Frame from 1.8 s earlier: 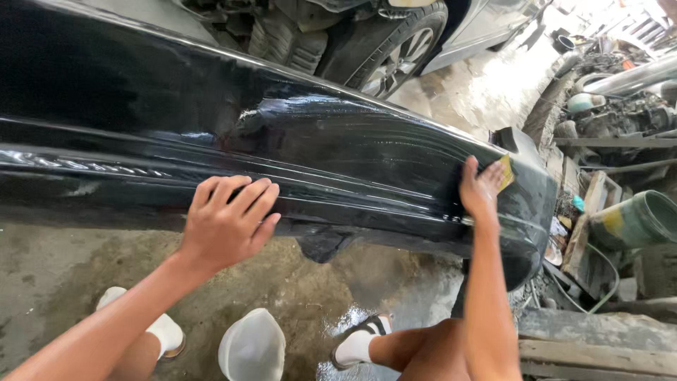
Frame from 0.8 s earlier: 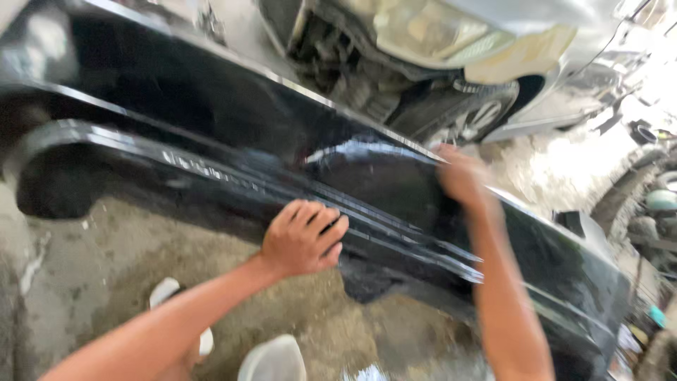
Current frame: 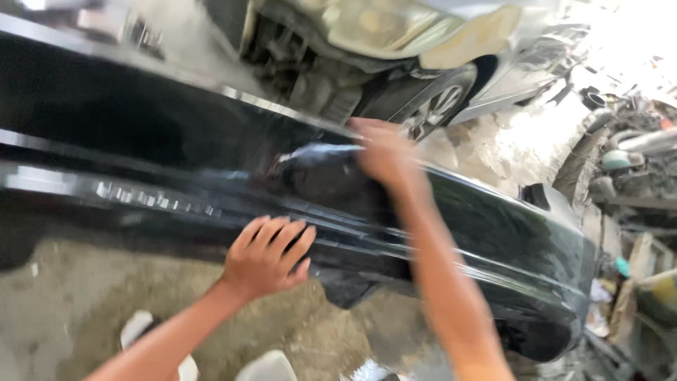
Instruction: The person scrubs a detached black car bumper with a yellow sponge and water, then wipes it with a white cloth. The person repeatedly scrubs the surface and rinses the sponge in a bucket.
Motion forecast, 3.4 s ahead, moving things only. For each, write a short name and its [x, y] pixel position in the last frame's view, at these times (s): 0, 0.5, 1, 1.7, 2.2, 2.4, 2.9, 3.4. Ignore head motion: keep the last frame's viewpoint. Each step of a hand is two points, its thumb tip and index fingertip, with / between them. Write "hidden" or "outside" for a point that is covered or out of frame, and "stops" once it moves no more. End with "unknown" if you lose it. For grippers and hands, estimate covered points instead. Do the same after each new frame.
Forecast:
yellow-backed black sandpaper sheet: hidden hidden hidden [555, 239] [589, 266] [552, 225] [570, 247] [565, 270]
left hand: [305, 258]/[308, 228] [296, 260]/[294, 226] [298, 258]/[296, 228] [267, 261]/[269, 229] [251, 260]/[260, 230] [257, 257]/[260, 225] [257, 261]/[262, 229] [255, 262]/[253, 233]
right hand: [361, 139]/[355, 123] [317, 135]/[305, 119] [463, 181]/[465, 179] [517, 236]/[516, 233] [570, 224]/[569, 225] [513, 222]/[530, 203] [539, 217]/[552, 215] [533, 235]/[554, 249]

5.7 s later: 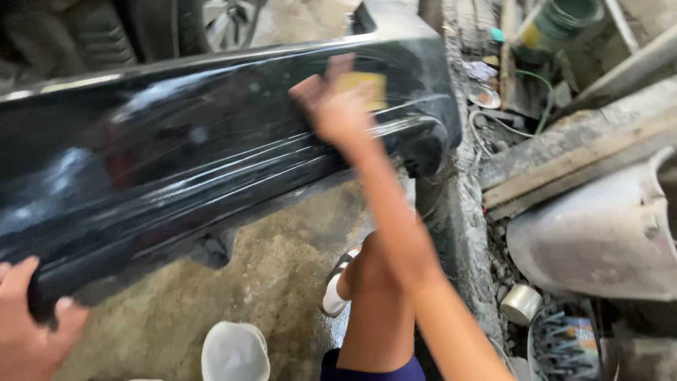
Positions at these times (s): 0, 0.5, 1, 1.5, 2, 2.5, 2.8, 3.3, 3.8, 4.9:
yellow-backed black sandpaper sheet: [362, 91] [394, 81] [321, 83] [93, 173] [110, 204] [177, 179] [92, 184] [380, 79] [411, 88] [428, 87]
left hand: [67, 301]/[31, 278] [66, 299]/[34, 278] [77, 289]/[45, 257] [35, 281]/[16, 258] [95, 188]/[119, 170] [183, 142]/[195, 117] [74, 209]/[84, 183] [318, 116]/[341, 99] [373, 113]/[387, 103] [389, 107]/[400, 100]
right hand: [308, 99]/[296, 71] [360, 55]/[384, 57] [300, 112]/[300, 89] [33, 266]/[79, 178] [293, 167]/[305, 149] [288, 171]/[296, 155] [291, 178]/[298, 158] [278, 185]/[287, 164] [284, 193]/[291, 160] [334, 192]/[356, 137]

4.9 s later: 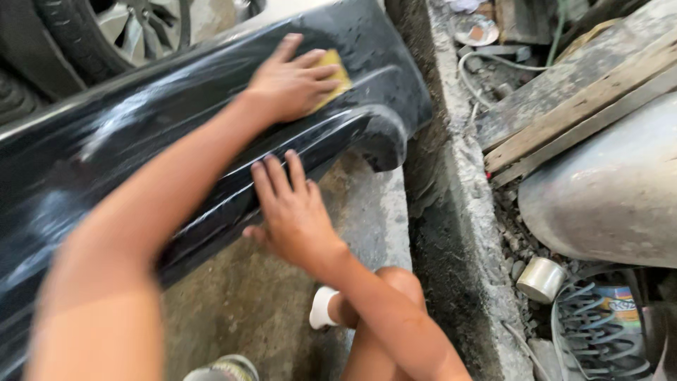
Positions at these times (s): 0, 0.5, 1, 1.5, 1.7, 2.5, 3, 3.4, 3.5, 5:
yellow-backed black sandpaper sheet: [330, 77] outside [269, 75] outside outside outside outside outside outside outside
left hand: [318, 98]/[333, 84] outside [293, 89]/[303, 55] outside outside outside [103, 221]/[75, 175] [34, 239]/outside outside outside
right hand: [250, 234]/[258, 164] [254, 232]/[265, 161] [263, 218]/[260, 161] [264, 221]/[272, 155] [267, 217]/[280, 153] [299, 188]/[296, 136] [278, 199]/[282, 144] [277, 197]/[276, 141] [278, 201]/[280, 143] [233, 242]/[235, 168]

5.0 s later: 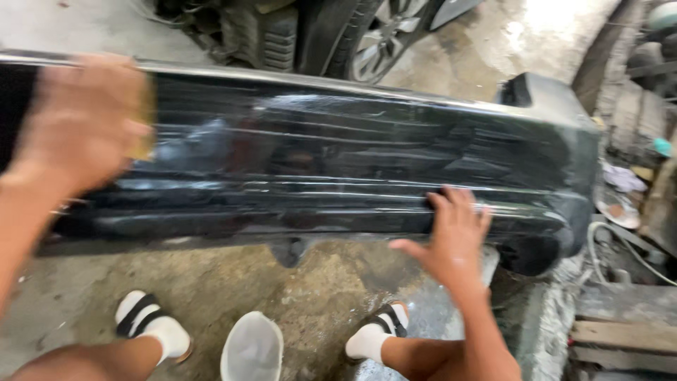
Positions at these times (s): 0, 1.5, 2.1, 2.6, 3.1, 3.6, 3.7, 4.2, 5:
yellow-backed black sandpaper sheet: [137, 114] [334, 136] [135, 100] [174, 109] [14, 111] [224, 106] [38, 79] [212, 97] [13, 111]
left hand: [154, 131]/[141, 77] [337, 156]/[368, 135] [178, 119]/[163, 63] [224, 118]/[217, 72] [112, 130]/[84, 77] [260, 138]/[262, 107] [120, 111]/[84, 67] [222, 142]/[225, 100] [22, 155]/[43, 115]
right hand: [398, 245]/[443, 197] [399, 234]/[438, 186] [389, 237]/[434, 189] [407, 229]/[444, 191] [403, 229]/[445, 191] [395, 233]/[436, 185] [392, 237]/[434, 189] [378, 240]/[427, 194] [386, 246]/[426, 205]

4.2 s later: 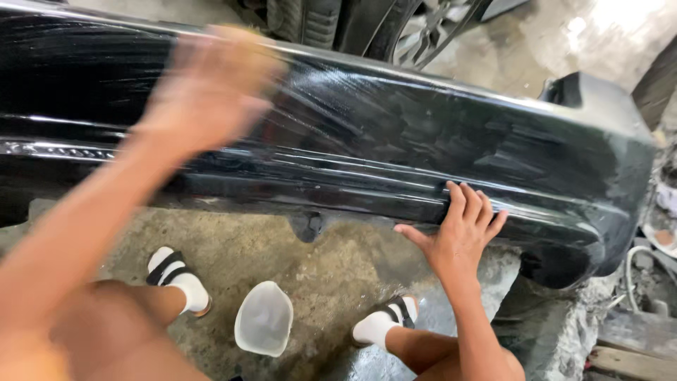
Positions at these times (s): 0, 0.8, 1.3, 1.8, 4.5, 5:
yellow-backed black sandpaper sheet: [249, 61] [76, 63] [399, 127] [436, 94] [21, 105] outside
white cloth: hidden hidden hidden hidden [187, 80] [241, 53]
left hand: [255, 112]/[261, 70] [79, 105]/[98, 70] [362, 155]/[390, 143] [401, 122]/[428, 106] outside outside
right hand: [396, 227]/[453, 186] [402, 234]/[449, 198] [391, 234]/[441, 196] [407, 234]/[440, 193] [187, 76]/[188, 30] unknown

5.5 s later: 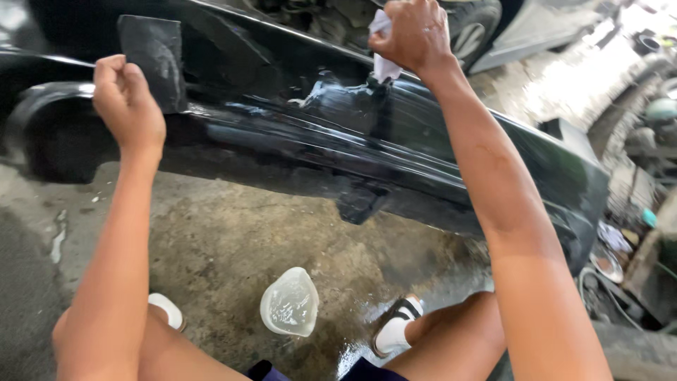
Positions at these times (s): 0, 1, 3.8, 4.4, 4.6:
yellow-backed black sandpaper sheet: [153, 61] [183, 53] [179, 67] [92, 75] [50, 77]
white cloth: [384, 48] [345, 66] [401, 90] [304, 304] [285, 309]
left hand: [127, 44]/[130, 42] [165, 53]/[171, 48] [153, 52]/[157, 48] [30, 57]/[34, 48] outside
right hand: [366, 27]/[384, 13] [336, 36]/[357, 40] [398, 69]/[400, 77] [279, 312]/[284, 306] [263, 330]/[267, 319]

